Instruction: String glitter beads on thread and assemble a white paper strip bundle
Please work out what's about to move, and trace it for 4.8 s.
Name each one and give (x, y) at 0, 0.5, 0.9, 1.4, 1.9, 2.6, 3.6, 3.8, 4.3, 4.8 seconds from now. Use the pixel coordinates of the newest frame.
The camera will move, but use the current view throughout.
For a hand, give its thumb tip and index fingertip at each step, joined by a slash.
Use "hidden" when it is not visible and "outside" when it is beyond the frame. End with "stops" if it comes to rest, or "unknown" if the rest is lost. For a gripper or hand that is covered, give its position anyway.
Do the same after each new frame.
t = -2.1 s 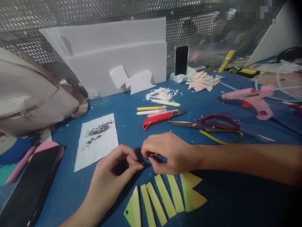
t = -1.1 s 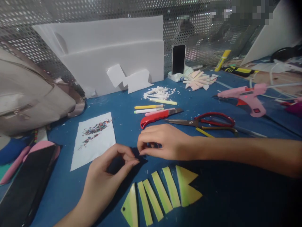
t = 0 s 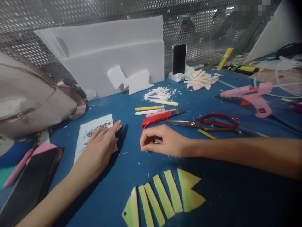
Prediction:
thin thread with needle and strung beads: (143, 150) (142, 151) (143, 151) (144, 146) (143, 146) (143, 145) (143, 151) (141, 155) stops
tiny dark glitter bead: hidden hidden hidden (134, 149) (134, 148) (133, 148) (137, 152) (140, 155) hidden hidden
left hand: (116, 139)/(123, 122) (115, 136)/(120, 122) (120, 128)/(126, 116) (132, 146)/(131, 133) (129, 147)/(127, 134) (129, 147)/(126, 135) (132, 151)/(131, 139) (134, 154)/(133, 143) (135, 156)/(134, 139) (134, 154)/(133, 139)
right hand: (142, 151)/(144, 152) (143, 151)/(144, 152) (145, 151)/(145, 151) (145, 146)/(147, 146) (148, 147)/(150, 147) (148, 147)/(151, 147) (148, 151)/(150, 152) (145, 156)/(144, 154) (149, 154)/(147, 156) (145, 154)/(142, 157)

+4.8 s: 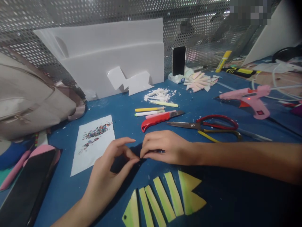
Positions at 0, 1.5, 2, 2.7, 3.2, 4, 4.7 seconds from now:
left hand: (134, 156)/(133, 141) (87, 141)/(88, 143) (91, 141)/(92, 141) (92, 140)/(92, 140) (94, 141)/(92, 141) (127, 156)/(123, 152) (130, 158)/(125, 152)
right hand: (146, 156)/(142, 159) (144, 155)/(144, 157) (144, 154)/(144, 156) (144, 155)/(144, 157) (144, 155)/(144, 157) (146, 152)/(148, 154) (145, 151)/(145, 155)

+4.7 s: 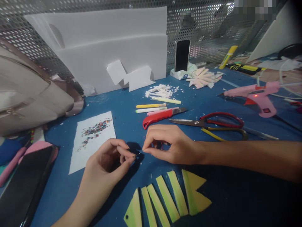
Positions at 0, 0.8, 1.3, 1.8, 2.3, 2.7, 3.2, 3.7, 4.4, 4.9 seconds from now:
thin thread with needle and strung beads: (142, 151) (142, 152) (143, 155) (143, 157) (142, 163) (140, 163) (141, 166) (141, 164) (141, 163) (142, 166)
tiny blue glitter bead: (136, 157) (137, 158) (138, 160) (138, 161) (141, 164) (139, 164) hidden hidden hidden hidden
left hand: (132, 157)/(126, 150) (134, 156)/(128, 149) (133, 158)/(130, 150) (132, 161)/(128, 151) (134, 164)/(130, 154) (135, 164)/(130, 153) (135, 163)/(126, 142) (135, 161)/(127, 139) (138, 161)/(128, 136) (138, 163)/(128, 137)
right hand: (148, 149)/(148, 154) (147, 151)/(148, 155) (148, 152)/(149, 156) (149, 155)/(151, 160) (147, 159)/(150, 164) (144, 161)/(146, 164) (144, 164)/(144, 164) (144, 163)/(145, 164) (144, 161)/(143, 163) (142, 165)/(140, 164)

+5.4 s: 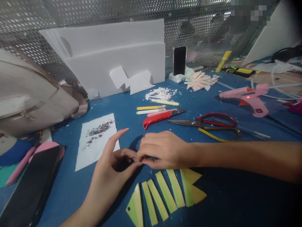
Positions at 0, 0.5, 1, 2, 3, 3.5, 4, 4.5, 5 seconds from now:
thin thread with needle and strung beads: (142, 162) (143, 164) (143, 162) (142, 156) (142, 150) (143, 152) stops
left hand: (139, 158)/(127, 130) (140, 160)/(129, 132) (139, 159)/(129, 131) (134, 157)/(136, 161) (132, 155)/(129, 153) (130, 155)/(126, 149) stops
right hand: (142, 159)/(140, 160) (144, 162)/(142, 161) (145, 160)/(145, 158) (146, 157)/(143, 155) (150, 151)/(151, 152) (150, 152)/(151, 155) stops

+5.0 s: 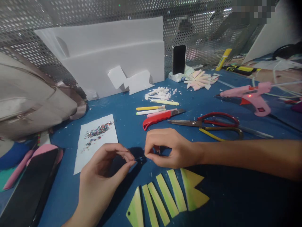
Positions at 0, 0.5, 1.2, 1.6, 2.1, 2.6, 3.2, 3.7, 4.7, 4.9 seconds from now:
thin thread with needle and strung beads: (143, 156) (144, 156) (143, 157) (143, 163) (144, 168) (143, 165) (143, 166) (144, 159) stops
left hand: (130, 160)/(126, 153) (131, 160)/(126, 152) (131, 160)/(127, 154) (135, 165)/(134, 163) (140, 167)/(134, 158) (141, 171)/(137, 163) (142, 171)/(140, 167) (86, 138)/(87, 139) (82, 144)/(85, 145) (83, 143)/(81, 141)
right hand: (150, 155)/(152, 160) (150, 155)/(152, 160) (150, 156)/(152, 161) (147, 160)/(149, 164) (147, 164)/(146, 166) (149, 162)/(145, 166) (147, 168)/(146, 167) (146, 160)/(146, 161) stops

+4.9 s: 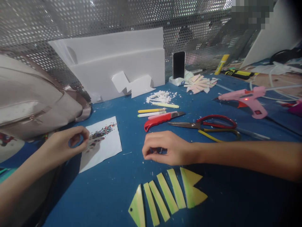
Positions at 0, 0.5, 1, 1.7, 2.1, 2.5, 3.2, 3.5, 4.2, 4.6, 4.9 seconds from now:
thin thread with needle and strung beads: (145, 158) (146, 156) (146, 155) (145, 156) (144, 157) (144, 157) (145, 156) (145, 157) (144, 160) (143, 163) (144, 158)
left hand: (88, 143)/(87, 141) (136, 162)/(135, 168) (136, 162)/(135, 167) (137, 163)/(135, 167) (136, 163)/(134, 166) (136, 163)/(135, 165) (136, 162)/(137, 164) (136, 162)/(136, 165) (136, 162)/(136, 165) (140, 162)/(137, 164) (137, 155)/(137, 153)

